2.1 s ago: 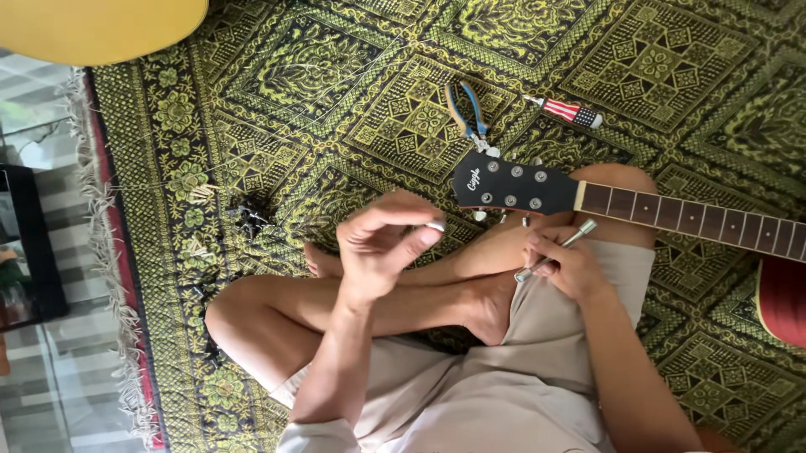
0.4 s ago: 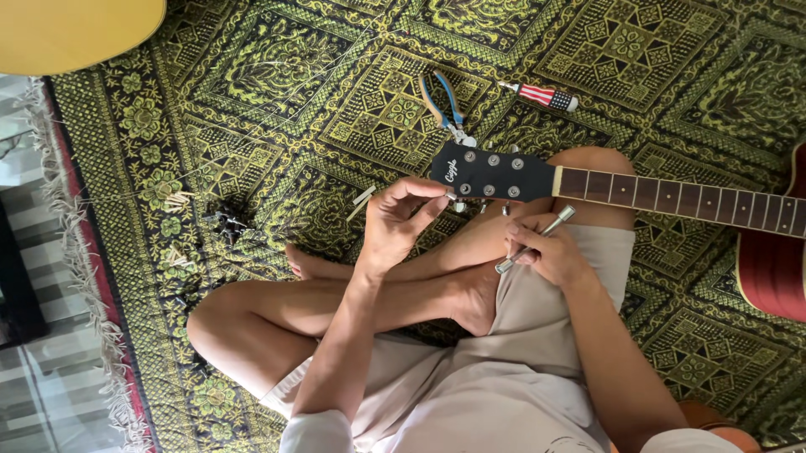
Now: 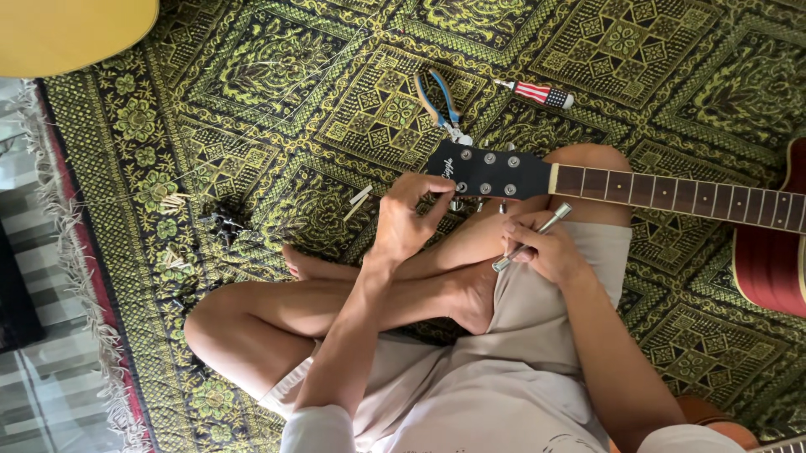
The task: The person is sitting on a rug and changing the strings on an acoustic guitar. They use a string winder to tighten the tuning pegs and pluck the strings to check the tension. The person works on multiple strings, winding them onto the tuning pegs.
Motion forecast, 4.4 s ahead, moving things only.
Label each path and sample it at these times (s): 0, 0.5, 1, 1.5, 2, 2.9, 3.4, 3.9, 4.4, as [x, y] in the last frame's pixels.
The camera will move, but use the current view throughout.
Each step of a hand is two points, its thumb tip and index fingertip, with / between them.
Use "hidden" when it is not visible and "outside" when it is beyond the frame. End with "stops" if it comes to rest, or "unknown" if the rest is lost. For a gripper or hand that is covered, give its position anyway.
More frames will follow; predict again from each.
red acoustic guitar: [693, 198] [693, 198] [693, 198] [705, 202] [766, 229] [791, 236] [761, 233] [750, 234] [714, 234]
silver three-way socket wrench: [533, 238] [532, 238] [532, 237] [538, 224] [466, 176] [472, 195] [450, 177] [462, 186] [465, 175]
left hand: [447, 192]/[452, 187] [454, 191]/[456, 188] [458, 193]/[460, 191] [425, 177]/[433, 174] [457, 190]/[461, 193] [467, 190]/[465, 190] [466, 191]/[464, 191] [465, 193]/[463, 191] [427, 186]/[423, 181]
right hand: [504, 227]/[506, 252] [504, 226]/[509, 252] [504, 228]/[507, 252] [497, 242]/[498, 246] [476, 182]/[479, 176] [480, 179]/[465, 193] [465, 187]/[464, 177] [455, 192]/[457, 177] [459, 178]/[469, 180]

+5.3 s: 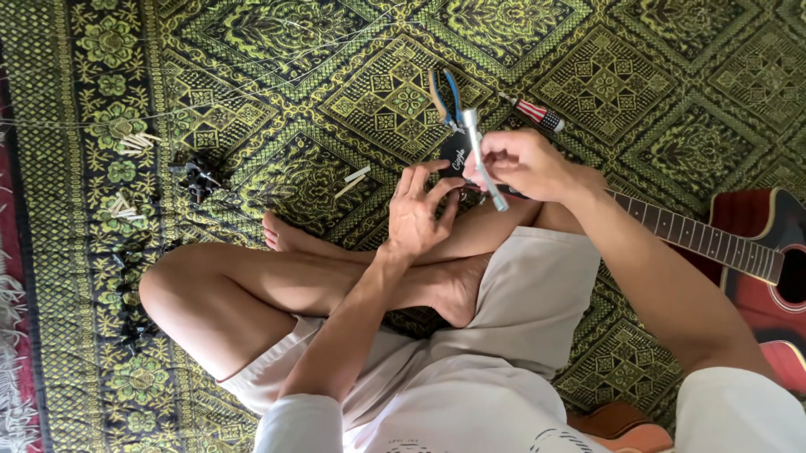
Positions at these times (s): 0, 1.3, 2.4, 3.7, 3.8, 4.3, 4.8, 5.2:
silver three-way socket wrench: [480, 164] [495, 157] [481, 165] [483, 163] [484, 164] [484, 167] [480, 169] [476, 168]
left hand: [455, 195]/[461, 185] [464, 183]/[453, 175] [470, 179]/[456, 173] [466, 181]/[452, 175] [467, 180]/[453, 175] [469, 182]/[451, 174] [463, 182]/[451, 174] [461, 184]/[450, 176]
right hand: [472, 184]/[469, 170] [483, 175]/[481, 165] [474, 181]/[471, 174] [468, 178]/[469, 167] [469, 179]/[471, 167] [465, 178]/[471, 171] [463, 181]/[471, 174] [456, 186]/[478, 181]

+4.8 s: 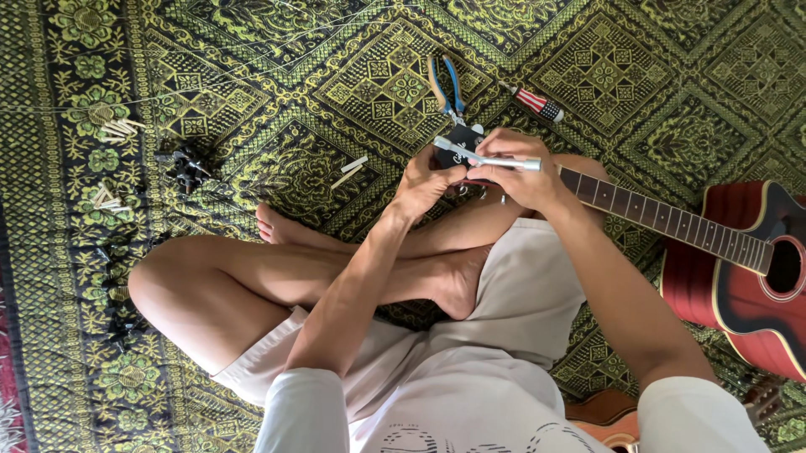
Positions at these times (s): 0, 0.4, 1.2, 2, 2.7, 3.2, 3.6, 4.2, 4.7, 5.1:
silver three-way socket wrench: [485, 159] [481, 158] [479, 154] [485, 157] [482, 160] [483, 162] [483, 165] [484, 157] [479, 153] [491, 137]
left hand: [464, 171]/[452, 163] [463, 174]/[451, 166] [464, 172]/[450, 164] [464, 171]/[449, 164] [452, 160]/[455, 162] [448, 145]/[450, 131] [456, 130]/[448, 118] [511, 148]/[460, 102] [486, 166]/[474, 108] [478, 164]/[486, 132]
right hand: [467, 171]/[475, 164] [461, 177]/[482, 171] [469, 168]/[480, 167] [467, 169]/[471, 166] [462, 167]/[478, 168] [463, 164]/[483, 172] [463, 166]/[486, 171] [474, 155]/[497, 172] [473, 158]/[486, 170] [549, 127]/[553, 137]

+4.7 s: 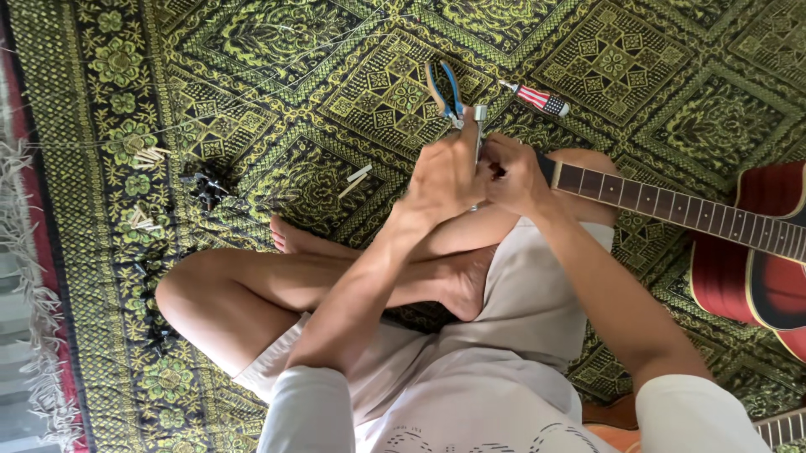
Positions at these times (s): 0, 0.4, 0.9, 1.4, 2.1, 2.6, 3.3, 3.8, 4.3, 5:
red acoustic guitar: [686, 211] [684, 208] [684, 208] [684, 208] [694, 213] [707, 218] [752, 232] [758, 236] [753, 235] [688, 207]
silver three-way socket wrench: [477, 154] [488, 137] [485, 139] [494, 149] [654, 150] [521, 151] [484, 174] [480, 178] [471, 174] [469, 166]
left hand: [482, 166]/[467, 110] [477, 165]/[484, 132] [474, 157]/[483, 142] [470, 159]/[476, 127] [458, 178]/[449, 174] [466, 179]/[456, 172] [477, 177]/[458, 172] [461, 175]/[454, 169] [468, 173]/[457, 164] [423, 140]/[429, 132]
right hand: [473, 159]/[487, 169] [548, 122]/[553, 132] [556, 128]/[562, 117] [513, 169]/[504, 163] [666, 146]/[651, 140] [515, 149]/[515, 148] [493, 168]/[495, 167] [489, 165]/[485, 176] [486, 171]/[492, 175] [486, 173]/[486, 173]

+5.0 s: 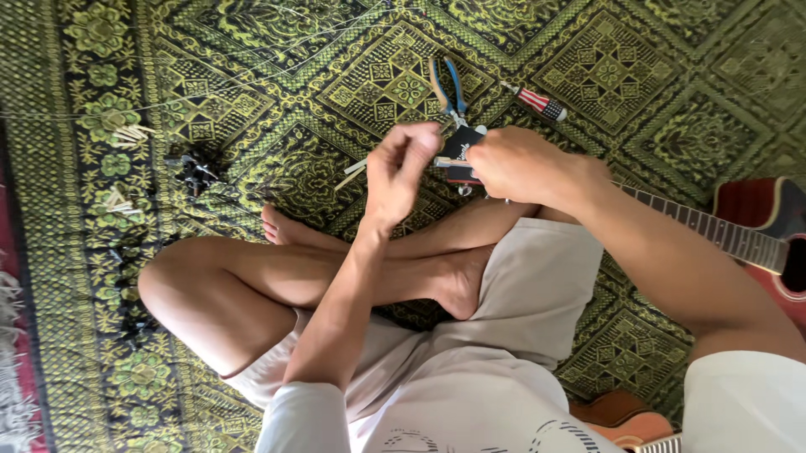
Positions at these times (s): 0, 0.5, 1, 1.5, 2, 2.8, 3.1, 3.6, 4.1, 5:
red acoustic guitar: [693, 220] [693, 220] [693, 220] [693, 220] [693, 220] [693, 220] [693, 220] [754, 256] [718, 276] [707, 242]
silver three-way socket wrench: [472, 164] [488, 161] [487, 162] [484, 165] [487, 165] [493, 167] [487, 154] [477, 150] [489, 177] [477, 194]
left hand: [434, 134]/[439, 126] [449, 163]/[445, 146] [444, 157]/[439, 145] [444, 147]/[429, 136] [455, 129]/[447, 122] [466, 120]/[461, 113] [439, 115]/[437, 118] [473, 129]/[497, 130] [461, 160]/[473, 168] [462, 174]/[464, 163]
right hand: [489, 172]/[489, 172] [508, 150]/[507, 154] [527, 153]/[519, 145] [522, 171]/[520, 162] [516, 190]/[517, 173] [511, 181]/[513, 187] [518, 182]/[478, 178] [494, 186]/[483, 191] [481, 191]/[481, 191] [465, 199]/[465, 198]

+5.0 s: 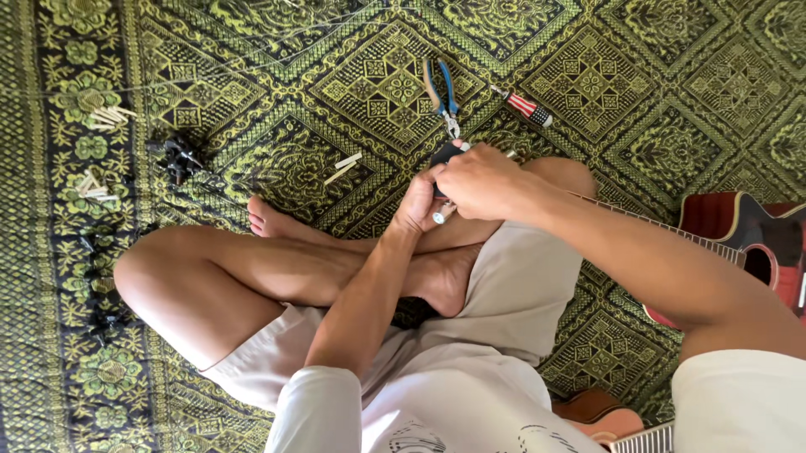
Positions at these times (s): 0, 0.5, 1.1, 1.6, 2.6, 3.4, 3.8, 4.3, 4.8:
red acoustic guitar: [686, 239] [710, 250] [675, 244] [601, 215] [684, 280] [702, 246] [705, 241] [704, 244] [672, 240]
silver three-way socket wrench: [472, 189] [585, 177] [551, 203] [502, 147] [444, 189] [453, 196] [448, 187] [450, 192] [444, 195]
left hand: [455, 171]/[457, 160] [463, 167]/[470, 158] [431, 168]/[444, 124] [397, 135]/[411, 105] [438, 147]/[454, 140] [436, 146]/[451, 135] [433, 150]/[449, 137] [434, 149]/[449, 140] [445, 154]/[446, 142]
right hand: [459, 194]/[460, 193] [548, 225]/[552, 182] [546, 227]/[539, 191] [509, 167]/[493, 138] [460, 180]/[446, 179] [467, 189]/[449, 188] [459, 183]/[449, 173] [464, 184]/[447, 182] [468, 188]/[441, 182]

